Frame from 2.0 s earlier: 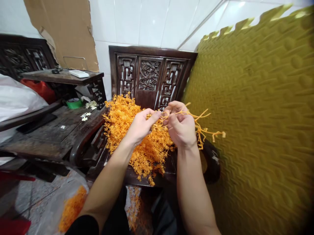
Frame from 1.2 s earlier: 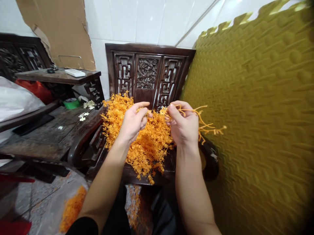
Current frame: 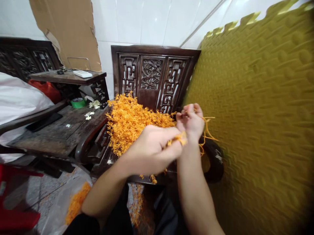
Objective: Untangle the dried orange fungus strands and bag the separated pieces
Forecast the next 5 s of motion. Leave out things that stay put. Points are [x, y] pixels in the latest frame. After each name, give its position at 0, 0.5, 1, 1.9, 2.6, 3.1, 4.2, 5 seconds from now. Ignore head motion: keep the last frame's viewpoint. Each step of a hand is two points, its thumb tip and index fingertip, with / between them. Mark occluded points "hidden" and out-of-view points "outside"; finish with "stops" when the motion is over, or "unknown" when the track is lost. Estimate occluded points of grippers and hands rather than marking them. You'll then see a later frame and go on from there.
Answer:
branched orange fungus strand with tufts: hidden hidden hidden hidden [151, 134] [154, 124] [160, 108] [152, 116]
left hand: [178, 137]/[171, 150] [72, 189]/[73, 194] [83, 187]/[80, 187] [147, 133]/[143, 131] [151, 134]/[156, 132] [156, 132]/[148, 116] [125, 89]/[129, 89] [148, 113]/[151, 113]
right hand: [186, 104]/[191, 105] [161, 205]/[157, 206] [158, 173]/[158, 164] [156, 132]/[153, 126] [152, 132]/[149, 126] [154, 117]/[154, 119] [168, 99]/[168, 98] [150, 114]/[148, 103]

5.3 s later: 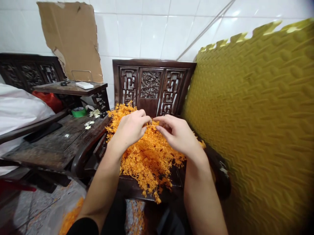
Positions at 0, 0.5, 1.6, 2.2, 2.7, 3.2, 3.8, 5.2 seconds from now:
branched orange fungus strand with tufts: [153, 128] [155, 125] [165, 121] [165, 118] [180, 121] [175, 134] [169, 134] [181, 139]
left hand: [145, 124]/[150, 125] [158, 127]/[160, 120] [171, 121]/[164, 127] [171, 120]/[155, 134] [156, 117]/[161, 109] [137, 96]/[137, 113] [164, 124]/[164, 122] [127, 101]/[126, 109]
right hand: [156, 126]/[151, 123] [159, 124]/[155, 127] [172, 111]/[169, 115] [170, 111]/[168, 113] [192, 106]/[189, 108] [173, 116]/[170, 118] [166, 113]/[167, 120] [184, 112]/[185, 122]

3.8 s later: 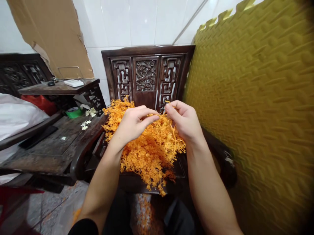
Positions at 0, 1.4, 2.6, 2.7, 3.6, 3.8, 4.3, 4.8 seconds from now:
branched orange fungus strand with tufts: [168, 129] [182, 134] [184, 127] [208, 120] [185, 123] [179, 124] [173, 119] [168, 123]
left hand: [162, 118]/[162, 116] [120, 96]/[119, 106] [162, 128]/[155, 136] [152, 117]/[145, 127] [175, 119]/[170, 130] [177, 117]/[173, 125] [170, 114]/[165, 127] [164, 124]/[163, 132]
right hand: [163, 105]/[165, 113] [184, 103]/[186, 114] [208, 89]/[203, 107] [235, 85]/[221, 105] unknown

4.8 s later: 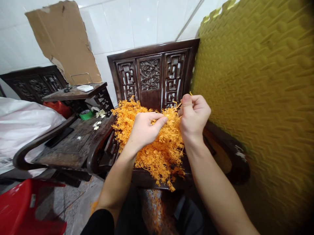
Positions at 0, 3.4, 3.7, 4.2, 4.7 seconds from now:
branched orange fungus strand with tufts: [173, 119] [163, 125] [178, 112] [166, 112] [165, 112]
left hand: [168, 119]/[168, 127] [114, 161]/[112, 156] [177, 127]/[175, 112] [153, 113]/[159, 112] [158, 120]/[162, 121]
right hand: [195, 90]/[193, 102] [197, 106]/[174, 119] [193, 84]/[190, 100] [156, 114]/[162, 109] [160, 115]/[164, 114]

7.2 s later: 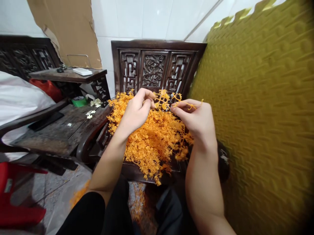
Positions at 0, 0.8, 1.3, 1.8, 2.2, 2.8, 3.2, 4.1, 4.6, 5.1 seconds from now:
branched orange fungus strand with tufts: [169, 104] [170, 103] [167, 108] [170, 102] [173, 97] [173, 109] [178, 106] [178, 99] [197, 102] [175, 100]
left hand: [149, 100]/[155, 100] [164, 108]/[162, 109] [160, 113]/[162, 111] [162, 107]/[158, 100] [163, 114]/[163, 109] [150, 89]/[142, 106] [166, 103]/[160, 102] [169, 107]/[164, 115] [144, 97]/[149, 102] [169, 105]/[164, 113]

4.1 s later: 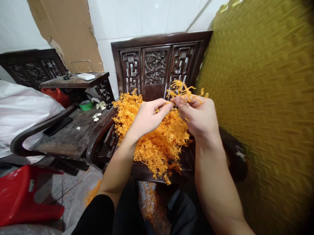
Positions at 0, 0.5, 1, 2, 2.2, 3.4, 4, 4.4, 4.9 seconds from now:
branched orange fungus strand with tufts: [183, 95] [204, 96] [179, 96] [226, 91] [183, 111] [219, 96] [163, 89] [154, 93] [155, 93]
left hand: [173, 104]/[169, 113] [146, 96]/[151, 101] [173, 103]/[169, 111] [136, 87]/[137, 98] [158, 100]/[163, 100] [155, 96]/[154, 98] [173, 111]/[170, 116] [167, 102]/[162, 111] [165, 94]/[161, 104]
right hand: [174, 99]/[174, 105] [192, 99]/[195, 102] [173, 99]/[176, 103] [202, 94]/[210, 107] [175, 115]/[187, 124] [213, 82]/[204, 93] [176, 111]/[175, 98] [168, 120]/[168, 121] [159, 121]/[162, 107]

